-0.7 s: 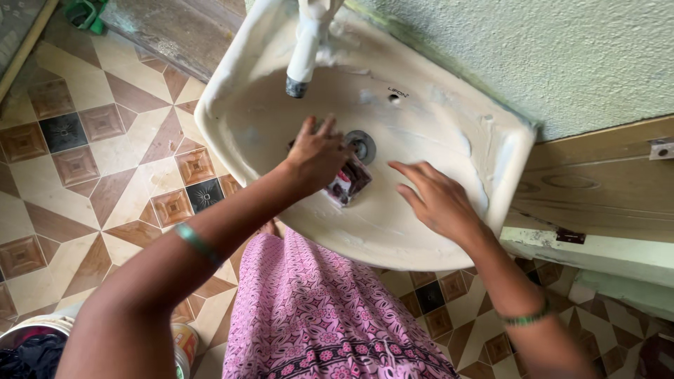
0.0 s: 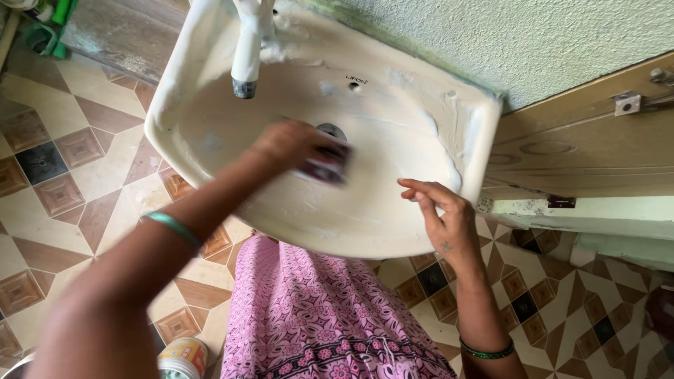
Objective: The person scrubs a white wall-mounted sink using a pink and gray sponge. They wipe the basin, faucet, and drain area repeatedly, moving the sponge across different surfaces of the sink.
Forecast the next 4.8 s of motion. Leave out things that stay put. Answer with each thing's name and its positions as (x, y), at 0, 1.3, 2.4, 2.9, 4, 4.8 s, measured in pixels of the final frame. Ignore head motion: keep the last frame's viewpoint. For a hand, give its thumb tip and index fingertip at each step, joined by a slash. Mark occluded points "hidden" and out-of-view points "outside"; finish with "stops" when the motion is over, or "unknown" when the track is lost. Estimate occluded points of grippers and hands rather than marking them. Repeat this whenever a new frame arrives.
pink and gray sponge: (321, 158) (381, 195) (343, 142) (352, 89) (351, 118) (377, 116)
left hand: (327, 169)/(342, 151) (370, 192)/(376, 177) (228, 141)/(237, 133) (232, 140)/(239, 137) (240, 148)/(243, 147) (231, 148)/(236, 146)
right hand: (416, 190)/(403, 182) (394, 190)/(401, 145) (336, 153)/(347, 129) (349, 103)/(345, 101) (335, 140)/(343, 121) (366, 124)/(361, 114)

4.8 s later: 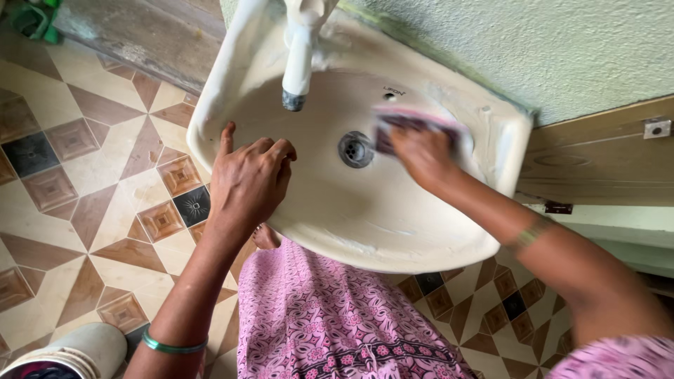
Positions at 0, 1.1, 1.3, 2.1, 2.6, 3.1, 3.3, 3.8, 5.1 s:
pink and gray sponge: (416, 133) (365, 150) (380, 209) (425, 171) (369, 176) (383, 190) (354, 149) (367, 160) (341, 138)
left hand: (283, 161)/(286, 159) (286, 155)/(292, 154) (288, 154)/(293, 152) (287, 156)/(294, 156) (293, 161)/(297, 158) (394, 216)/(409, 173) (374, 183)/(379, 143) (385, 187)/(389, 143) (359, 170)/(369, 130)
right hand: (404, 140)/(400, 130) (348, 157)/(361, 142) (361, 211)/(356, 183) (407, 173)/(401, 156) (362, 174)/(368, 148) (485, 195)/(489, 181) (478, 201)/(480, 191) (495, 205)/(495, 195) (500, 208)/(507, 198)

